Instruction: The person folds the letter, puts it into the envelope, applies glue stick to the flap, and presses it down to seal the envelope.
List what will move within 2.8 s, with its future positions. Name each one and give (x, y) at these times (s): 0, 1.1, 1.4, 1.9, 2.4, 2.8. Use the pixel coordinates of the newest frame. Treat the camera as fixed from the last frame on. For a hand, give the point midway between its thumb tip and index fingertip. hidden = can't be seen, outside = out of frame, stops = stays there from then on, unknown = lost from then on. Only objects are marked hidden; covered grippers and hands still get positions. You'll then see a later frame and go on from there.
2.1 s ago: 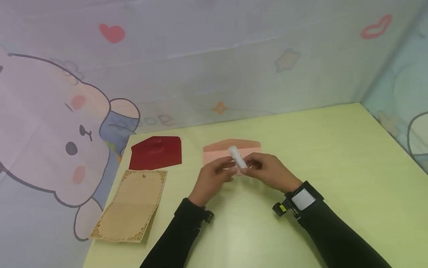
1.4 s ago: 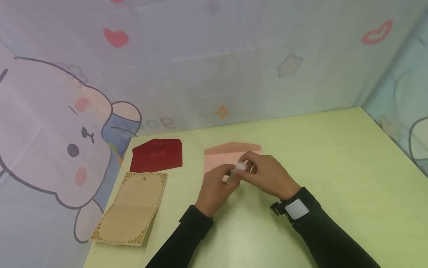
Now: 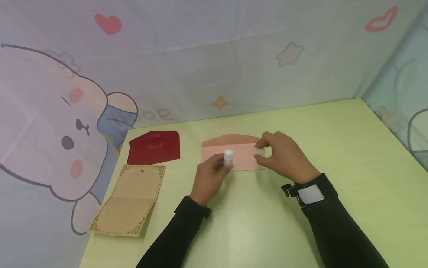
white glue stick: (228, 159) (225, 160) (225, 157) (227, 157) (228, 160) (244, 136)
clear glue stick cap: (259, 152) (288, 152) (296, 152) stops
left hand: (235, 159) (233, 157) (232, 155) (233, 155) (234, 157) (226, 161)
right hand: (260, 151) (269, 145) (238, 167) (239, 163) (235, 164) (247, 136)

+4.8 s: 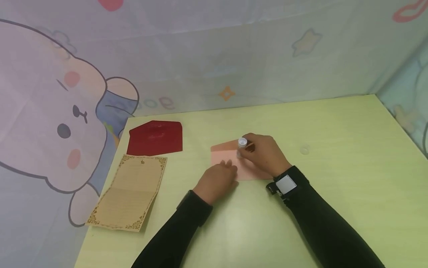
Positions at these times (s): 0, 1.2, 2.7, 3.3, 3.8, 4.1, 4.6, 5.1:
white glue stick: (241, 147) (255, 142) (248, 145) (247, 146) (245, 145) (253, 145) (247, 137) (241, 149)
left hand: (238, 175) (237, 175) (236, 174) (236, 174) (236, 175) (236, 175) (244, 158) (246, 146)
right hand: (245, 146) (256, 141) (251, 144) (249, 144) (249, 144) (256, 143) (254, 139) (248, 159)

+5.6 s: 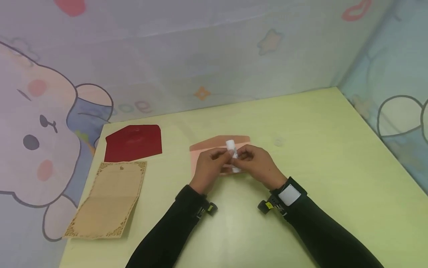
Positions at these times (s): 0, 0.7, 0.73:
white glue stick: (233, 156) (263, 145) (265, 146)
pink envelope: (221, 155) (229, 156) (230, 157)
left hand: (238, 151) (222, 146) (222, 146)
right hand: (237, 158) (267, 147) (267, 147)

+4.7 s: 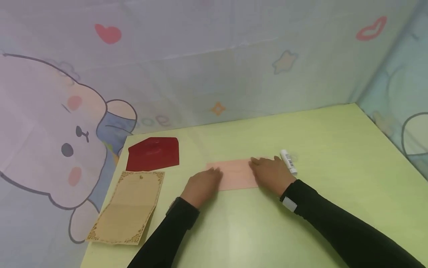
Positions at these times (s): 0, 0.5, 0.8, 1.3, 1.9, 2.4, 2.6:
pink envelope: (236, 175) (236, 175) (238, 176) (236, 175) (233, 166) (228, 140) (228, 136)
left hand: (224, 174) (233, 171) (226, 174) (220, 180) (230, 184) (228, 156) (227, 152)
right hand: (256, 167) (244, 168) (258, 168) (259, 169) (256, 177) (247, 152) (246, 148)

